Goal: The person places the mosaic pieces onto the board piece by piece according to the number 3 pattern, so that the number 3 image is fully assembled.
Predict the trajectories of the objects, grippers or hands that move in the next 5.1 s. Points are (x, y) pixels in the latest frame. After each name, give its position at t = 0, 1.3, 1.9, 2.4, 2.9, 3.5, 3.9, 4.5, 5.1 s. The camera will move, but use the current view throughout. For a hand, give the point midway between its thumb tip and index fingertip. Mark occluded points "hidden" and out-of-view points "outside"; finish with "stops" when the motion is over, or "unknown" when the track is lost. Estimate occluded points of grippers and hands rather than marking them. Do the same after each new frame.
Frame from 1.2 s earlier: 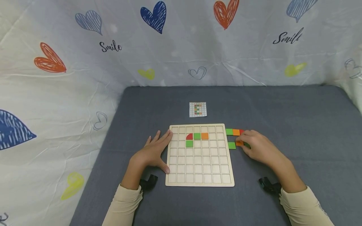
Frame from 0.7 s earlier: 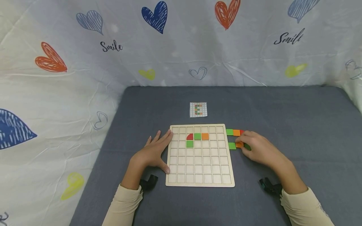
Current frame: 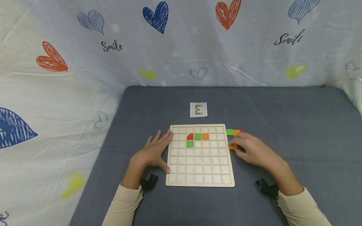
orange square tile: (233, 147) (205, 153) (196, 152) (191, 152) stops
right hand: (231, 148) (203, 156) (194, 154) (190, 154) (188, 155) (195, 155) (212, 148) (228, 148) (229, 146)

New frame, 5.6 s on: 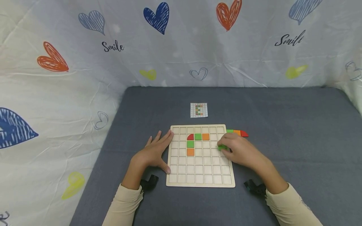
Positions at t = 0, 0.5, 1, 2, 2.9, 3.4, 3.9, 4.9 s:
green square tile: (222, 148) (208, 150) (203, 151) (199, 152) stops
green square tile: (230, 131) (230, 131) (230, 131) (230, 131) (230, 131) (231, 133) (231, 136) (226, 141)
right hand: (219, 149) (205, 152) (200, 153) (196, 154) (213, 150) (230, 137) (229, 137) (224, 142)

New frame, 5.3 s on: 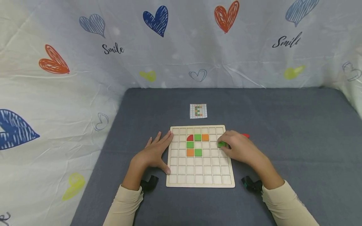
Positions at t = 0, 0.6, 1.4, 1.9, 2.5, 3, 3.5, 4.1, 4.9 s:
green square tile: (222, 144) (211, 152) (193, 161) stops
right hand: (219, 146) (208, 153) (191, 162) (189, 164) (190, 165) (215, 150) (243, 137) (247, 138) (247, 138)

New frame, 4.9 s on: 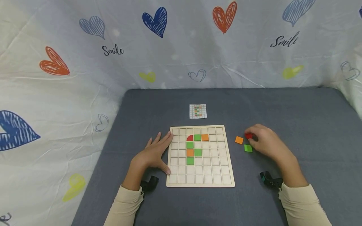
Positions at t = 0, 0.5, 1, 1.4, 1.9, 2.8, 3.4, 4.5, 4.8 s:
red quarter-circle tile: (249, 136) (239, 140) (224, 148) (217, 154) (207, 160) (195, 169) (191, 170) stops
right hand: (246, 137) (236, 141) (222, 150) (215, 156) (205, 163) (193, 171) (188, 173) (206, 171) (228, 155)

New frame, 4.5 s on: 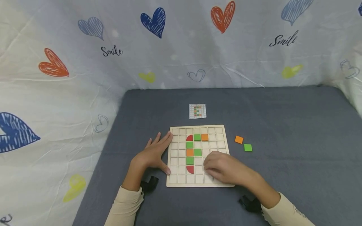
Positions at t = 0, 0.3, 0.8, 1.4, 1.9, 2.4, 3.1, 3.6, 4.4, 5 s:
green square tile: (248, 148) (248, 148) (247, 149) (240, 151) (232, 154) (222, 160) (207, 167) (201, 168) (199, 170) (198, 170)
right hand: (206, 171) (228, 155) (248, 152) (241, 153) (232, 156) (222, 161) (207, 168) (202, 170) (199, 172) (207, 164)

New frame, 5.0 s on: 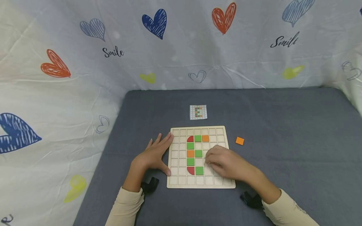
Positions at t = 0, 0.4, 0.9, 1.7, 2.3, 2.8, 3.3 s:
orange square tile: (240, 141) (240, 142) (240, 143) (239, 144) (230, 151) (224, 156) (215, 165)
right hand: (208, 165) (228, 148) (235, 145) (236, 145) (226, 151) (221, 157) (212, 166)

